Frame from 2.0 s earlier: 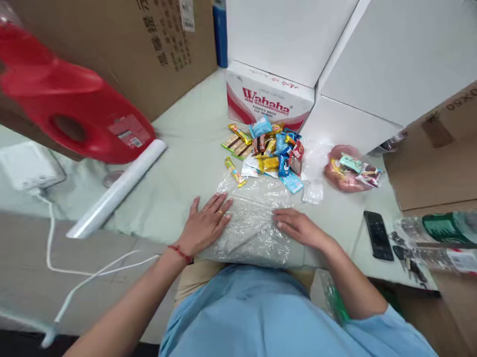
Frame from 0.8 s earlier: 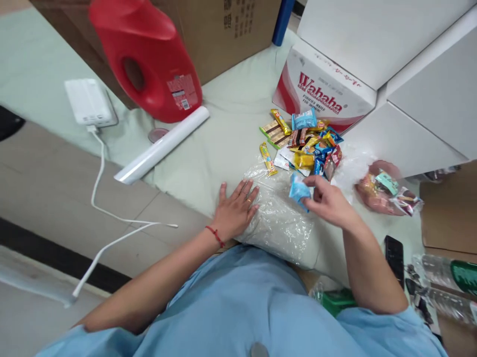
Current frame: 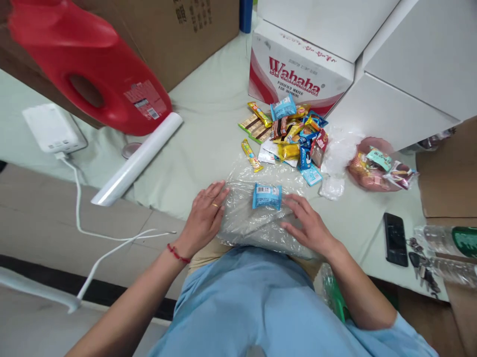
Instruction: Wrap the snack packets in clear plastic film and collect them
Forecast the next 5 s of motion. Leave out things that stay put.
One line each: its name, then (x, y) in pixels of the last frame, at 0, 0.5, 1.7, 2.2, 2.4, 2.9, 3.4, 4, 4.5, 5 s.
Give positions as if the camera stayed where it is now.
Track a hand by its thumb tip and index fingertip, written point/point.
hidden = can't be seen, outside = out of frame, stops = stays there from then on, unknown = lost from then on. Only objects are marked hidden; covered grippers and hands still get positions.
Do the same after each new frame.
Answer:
clear plastic film sheet: (261, 210) (264, 206) (274, 192) (271, 189) (260, 192) (265, 201) (266, 200) (287, 200) (260, 191) (265, 183)
light blue snack packet: (267, 196) (267, 196) (267, 196) (268, 196) (265, 196) (263, 200) (263, 199) (270, 193) (259, 191) (265, 183)
left hand: (220, 209)/(231, 190) (221, 213)/(228, 211) (228, 171)/(224, 165) (263, 207)/(271, 197) (261, 207)/(269, 199) (214, 171)/(223, 174) (241, 200)/(236, 189) (269, 204)/(278, 199) (263, 209)/(267, 208) (222, 212)/(228, 207)
right hand: (282, 225)/(279, 200) (299, 236)/(290, 234) (316, 190)/(313, 192) (273, 174)/(270, 168) (272, 191)/(262, 185) (268, 212)/(252, 202) (269, 208)/(253, 201) (302, 199)/(299, 193) (267, 187)/(263, 189) (256, 201)/(252, 191)

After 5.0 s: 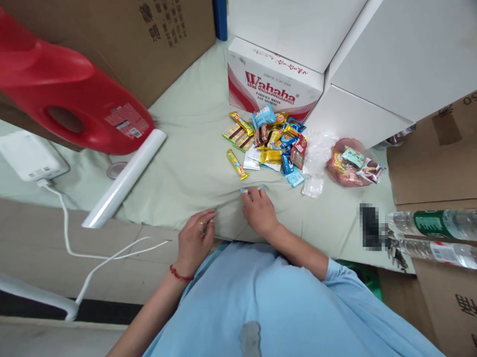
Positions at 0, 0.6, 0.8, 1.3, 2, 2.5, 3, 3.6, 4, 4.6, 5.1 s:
clear plastic film sheet: (252, 190) (361, 164) (347, 163) (348, 167) (348, 167) (342, 160) (344, 166) stops
light blue snack packet: (252, 190) (361, 164) (347, 163) (348, 167) (348, 167) (342, 160) (344, 166) stops
clear plastic film sheet: (313, 186) (313, 186) (313, 186) (313, 186) (313, 186) (313, 186) (314, 187) (283, 211) (273, 207) (273, 206) (270, 212)
left hand: (212, 222)/(218, 217) (227, 216)/(231, 212) (227, 216)/(230, 212) (226, 215)/(230, 212) (226, 215)/(230, 212) (226, 216)/(230, 213) (225, 216)/(229, 213) (276, 208)/(271, 210) (273, 210)/(266, 212) (263, 206)/(259, 208) (262, 218)/(262, 206)
right hand: (245, 208)/(240, 198) (375, 158)/(367, 157) (348, 164)/(345, 163) (373, 169)/(379, 170) (361, 174)/(362, 173) (351, 166)/(347, 163) (318, 191)/(316, 190) (290, 208)/(288, 208) (275, 218)/(272, 218) (289, 207)/(290, 208) (282, 203)/(283, 208)

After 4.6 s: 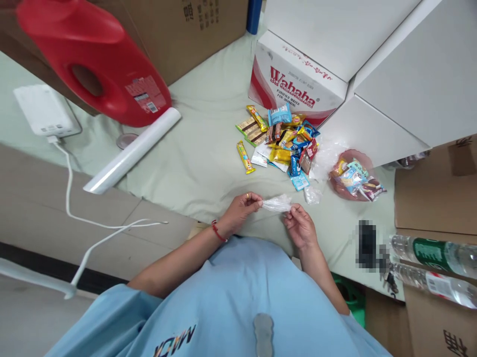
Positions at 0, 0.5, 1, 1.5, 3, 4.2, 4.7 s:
clear plastic film sheet: (277, 204) (272, 209) (267, 207) (266, 211) (280, 204) (276, 197) (281, 197)
left hand: (266, 203)/(260, 204) (262, 214)/(264, 202) (255, 193)/(253, 195) (263, 199)/(259, 198) (246, 184)/(241, 186) (252, 193)/(247, 194) (255, 204)/(256, 207)
right hand: (291, 208)/(291, 209) (284, 203)/(283, 208) (286, 209)/(286, 216) (276, 210)/(276, 210) (318, 207)/(320, 210) (265, 218)/(259, 217) (272, 223)/(265, 223)

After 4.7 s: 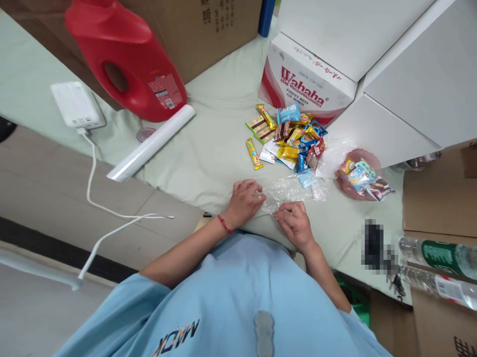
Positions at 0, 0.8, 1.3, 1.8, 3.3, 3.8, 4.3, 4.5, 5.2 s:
clear plastic film sheet: (287, 193) (287, 199) (275, 203) (265, 205) (259, 202) (260, 202) (262, 191) (262, 195) (275, 203)
left hand: (263, 199)/(263, 202) (256, 208)/(272, 196) (249, 185)/(249, 192) (245, 191)/(247, 196) (230, 169)/(227, 169) (249, 162)/(240, 170) (224, 149)/(227, 160) (225, 158)/(223, 157) (247, 188)/(248, 182)
right hand: (279, 216)/(272, 216) (288, 227)/(281, 227) (290, 233)/(285, 231) (280, 194)/(281, 192) (290, 200)/(288, 204) (290, 179)/(292, 180) (311, 170)/(308, 171) (306, 192)/(304, 187) (290, 241)/(284, 235)

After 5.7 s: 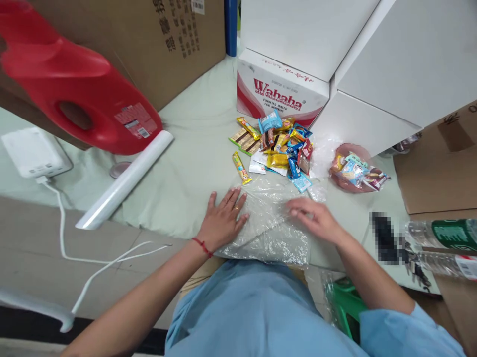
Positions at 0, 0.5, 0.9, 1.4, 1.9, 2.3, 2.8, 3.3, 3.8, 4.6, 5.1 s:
clear plastic film sheet: (270, 220) (269, 219) (270, 218) (266, 225) (263, 222) (265, 219) (269, 205) (273, 209) (272, 207) (272, 209) (278, 205)
light blue snack packet: (270, 122) (265, 123) (289, 144) (269, 212) (270, 212) (270, 212) (270, 212) (270, 212) (270, 212) (264, 209) (269, 205)
left hand: (246, 213)/(248, 195) (247, 214)/(249, 196) (247, 214)/(249, 195) (247, 214)/(249, 194) (238, 216)/(239, 191) (224, 245)/(235, 240) (240, 191)/(241, 194) (241, 193)/(243, 190) (248, 187)/(242, 169) (237, 193)/(240, 191) (267, 212)/(275, 204)
right hand: (292, 211)/(284, 208) (273, 128)/(266, 116) (289, 157)/(292, 140) (277, 221)/(270, 202) (283, 231)/(282, 208) (297, 254)/(290, 251) (300, 204)/(298, 205) (257, 183)/(254, 180) (249, 174)/(249, 166) (264, 224)/(250, 218) (271, 232)/(260, 232)

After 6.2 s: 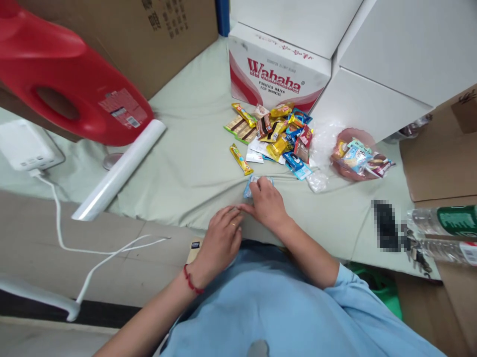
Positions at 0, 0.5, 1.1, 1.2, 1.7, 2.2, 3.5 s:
clear plastic film sheet: (257, 186) (275, 201) (326, 182) (365, 160) (347, 150) (354, 143) (354, 143)
light blue snack packet: (257, 186) (275, 202) (327, 182) (366, 160) (347, 150) (354, 143) (354, 143)
clear plastic film sheet: (317, 180) (317, 180) (317, 180) (317, 180) (317, 180) (316, 186) (279, 215)
left hand: (239, 227)/(247, 217) (249, 201)/(252, 194) (249, 208)/(244, 195) (232, 208)/(229, 197) (229, 216)/(235, 210) (229, 215)/(235, 211) (268, 215)/(257, 212)
right hand: (242, 200)/(249, 191) (287, 195)/(283, 192) (340, 178)/(337, 174) (379, 156)/(385, 149) (342, 125)/(352, 134) (318, 185)/(320, 184) (300, 219)/(297, 217)

